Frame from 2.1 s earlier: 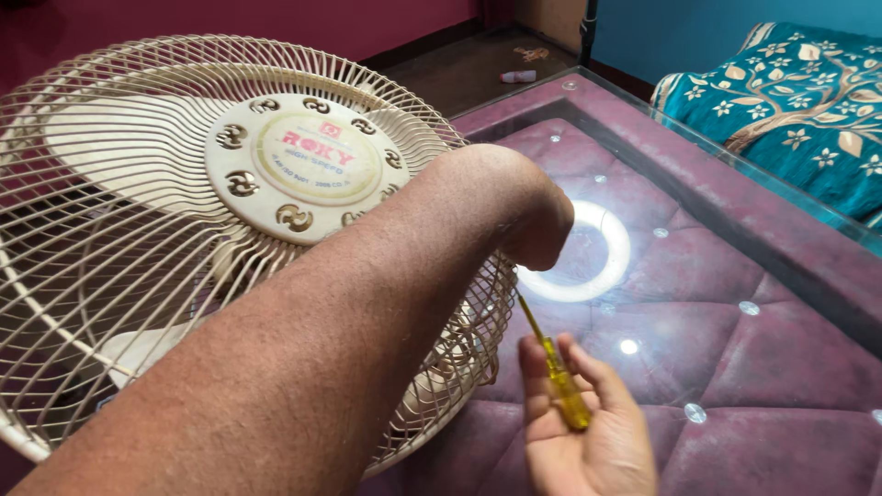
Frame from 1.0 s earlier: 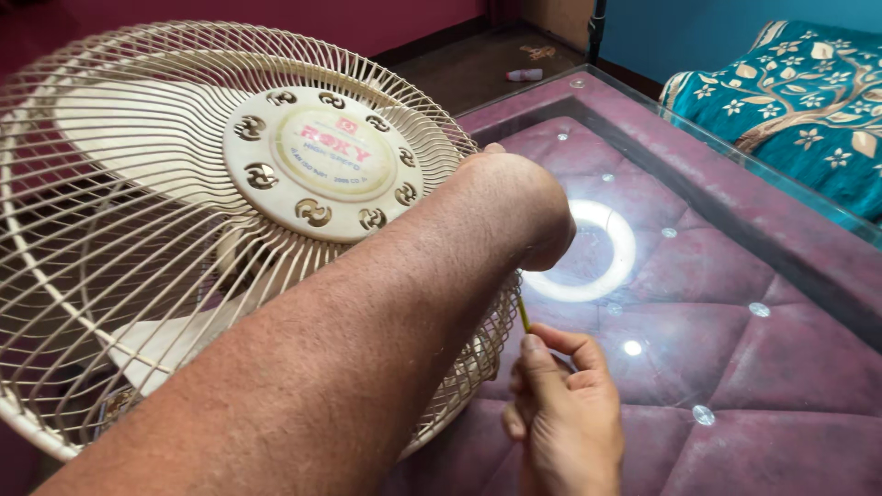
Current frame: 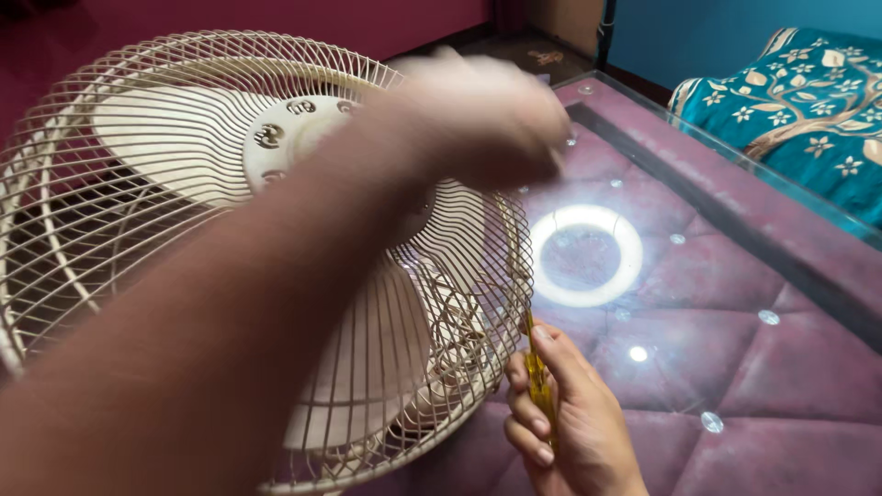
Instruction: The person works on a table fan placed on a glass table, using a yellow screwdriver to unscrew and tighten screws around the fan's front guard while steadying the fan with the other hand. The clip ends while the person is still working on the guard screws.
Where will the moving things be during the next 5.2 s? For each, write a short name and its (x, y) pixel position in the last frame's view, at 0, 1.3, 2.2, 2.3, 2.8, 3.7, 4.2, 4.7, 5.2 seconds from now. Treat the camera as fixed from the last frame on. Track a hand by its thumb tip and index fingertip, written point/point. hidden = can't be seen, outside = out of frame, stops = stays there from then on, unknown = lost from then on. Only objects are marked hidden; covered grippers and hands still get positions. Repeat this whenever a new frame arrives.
cream table fan: (262, 255) (264, 306) (288, 318) (290, 317) (340, 312) (309, 315) (287, 302) (278, 309) (280, 308)
yellow screwdriver: (537, 369) (566, 334) (613, 349) (624, 346) (632, 354) (617, 349) (605, 365) (597, 362) (591, 366)
left hand: (529, 169)/(499, 158) (295, 147)/(282, 110) (550, 230)/(537, 230) (549, 229)/(537, 227) (569, 222)/(551, 215) (561, 229)/(537, 221) (553, 237)/(541, 234) (557, 235)/(546, 232) (553, 235)/(545, 228)
right hand: (548, 334)/(523, 329) (573, 360)/(537, 346) (611, 369)/(603, 318) (619, 369)/(610, 336) (645, 369)/(636, 334) (628, 378)/(635, 349) (602, 382)/(619, 354) (594, 387)/(614, 361) (608, 365)/(583, 345)

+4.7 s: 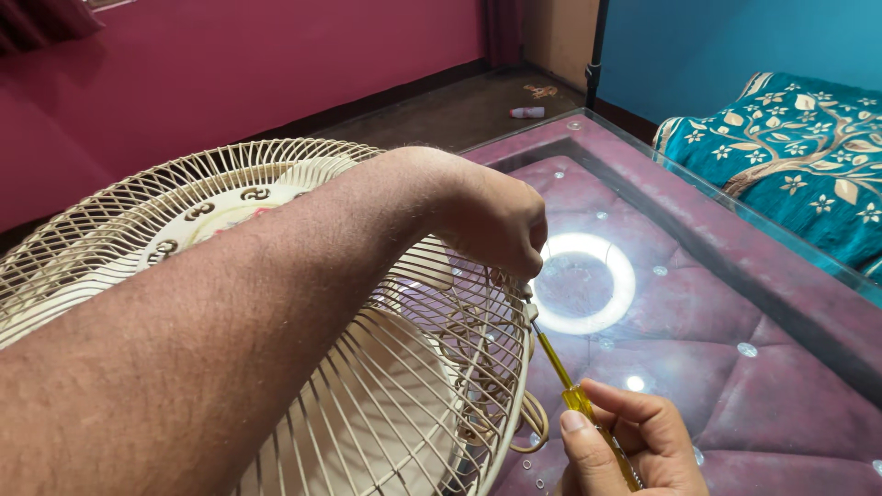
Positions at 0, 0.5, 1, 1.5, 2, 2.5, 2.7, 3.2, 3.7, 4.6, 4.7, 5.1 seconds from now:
yellow screwdriver: (576, 400) (569, 404) (577, 385) (576, 387) (571, 413) (576, 390) (595, 382) (579, 386) (584, 378) (588, 387) (581, 384) (601, 397)
left hand: (530, 274)/(523, 269) (527, 274)/(522, 266) (521, 276)/(514, 267) (552, 308)/(553, 297) (543, 342)/(548, 348) (538, 298)/(527, 282) (538, 294)/(528, 280) (538, 290)/(533, 279) (536, 296)/(535, 288) (536, 329)/(547, 328) (542, 333)/(552, 328) (534, 329)/(544, 329)
right hand: (573, 426)/(593, 398) (585, 403)/(562, 382) (572, 383)/(572, 358) (552, 388)/(581, 360) (603, 414)/(541, 410) (602, 392)/(588, 371) (629, 378)/(606, 354) (582, 388)/(587, 364) (600, 371)/(585, 361) (619, 382)/(582, 368) (601, 378)/(574, 364) (620, 376)/(575, 378)

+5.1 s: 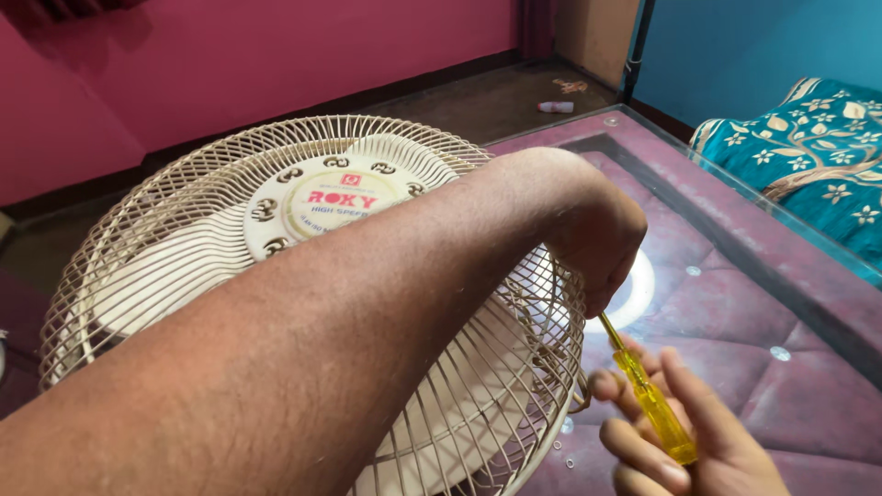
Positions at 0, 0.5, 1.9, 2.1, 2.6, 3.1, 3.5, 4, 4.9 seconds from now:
yellow screwdriver: (637, 378) (624, 362) (623, 368) (617, 353) (618, 356) (616, 362) (599, 332) (623, 371) (610, 362)
left hand: (575, 310)/(584, 311) (581, 312)/(587, 306) (572, 270)/(584, 272) (572, 267)/(583, 269) unknown
right hand: (657, 359)/(612, 359) (648, 355)/(640, 317) (653, 346)/(611, 324) (632, 348)/(614, 327) (635, 337)/(601, 314) (636, 334)/(602, 321) (609, 345)/(613, 319) (659, 349)/(609, 355) (627, 352)/(586, 355)

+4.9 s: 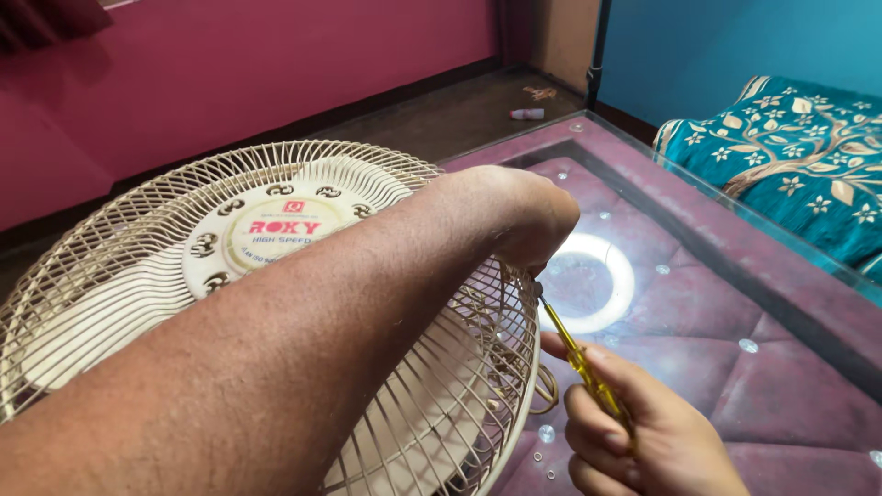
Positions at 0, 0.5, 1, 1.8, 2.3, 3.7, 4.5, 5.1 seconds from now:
yellow screwdriver: (584, 366) (599, 363) (569, 356) (588, 356) (584, 357) (593, 365) (596, 364) (581, 369)
left hand: (530, 283)/(529, 277) (542, 312)/(548, 312) (534, 282)/(548, 293) (542, 310)/(550, 311) (540, 299)/(549, 303) (555, 268)/(565, 274) (550, 308)/(557, 304) (539, 302)/(542, 308)
right hand: (600, 355)/(561, 362) (618, 336)/(587, 328) (591, 344)/(610, 311) (593, 346)/(585, 316) (588, 353)/(614, 304) (604, 350)/(578, 324) (605, 329)/(575, 361) (601, 350)/(568, 336)

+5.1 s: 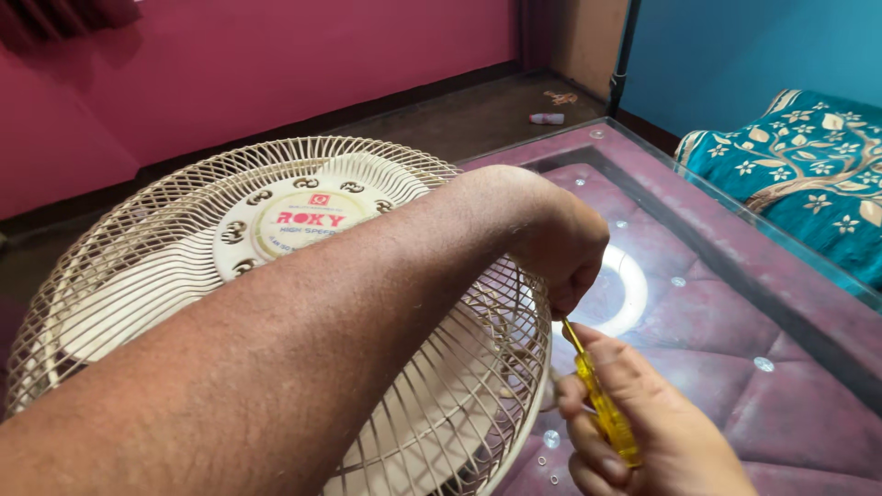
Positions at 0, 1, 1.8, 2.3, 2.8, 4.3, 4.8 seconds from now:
cream table fan: (281, 331) (281, 330) (280, 329) (281, 328) (280, 328) hidden (333, 238)
yellow screwdriver: (590, 378) (597, 372) (590, 370) (590, 369) (595, 371) (609, 366) (625, 367)
left hand: (551, 308)/(552, 314) (541, 272)/(543, 269) stops
right hand: (611, 359)/(578, 344) (614, 383)/(571, 370) (595, 389)/(570, 371) (604, 378)/(580, 370) (617, 363)/(569, 364) (634, 364)/(597, 367) unknown

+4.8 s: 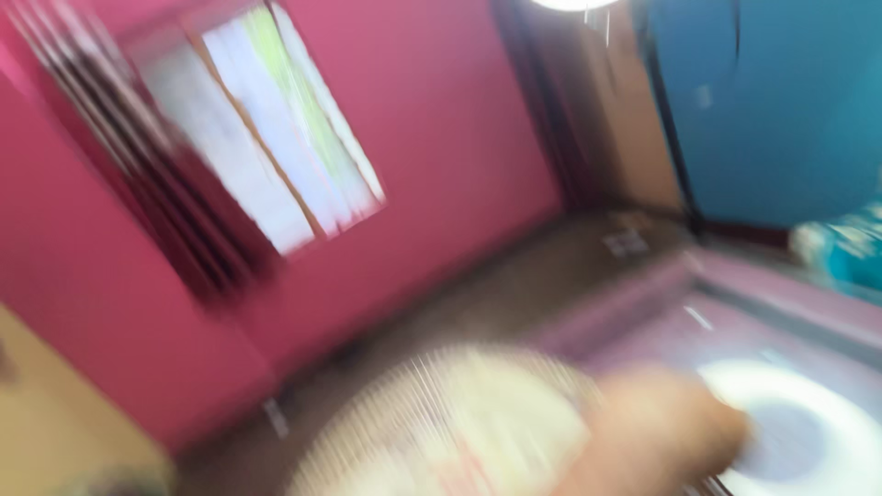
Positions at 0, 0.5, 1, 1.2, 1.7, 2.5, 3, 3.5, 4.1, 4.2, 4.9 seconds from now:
cream table fan: (455, 448) outside outside outside outside outside outside outside hidden hidden hidden
left hand: outside (744, 458)/(755, 446) (724, 465)/(734, 456) (725, 465)/(735, 454) (729, 479)/(741, 465) outside unknown

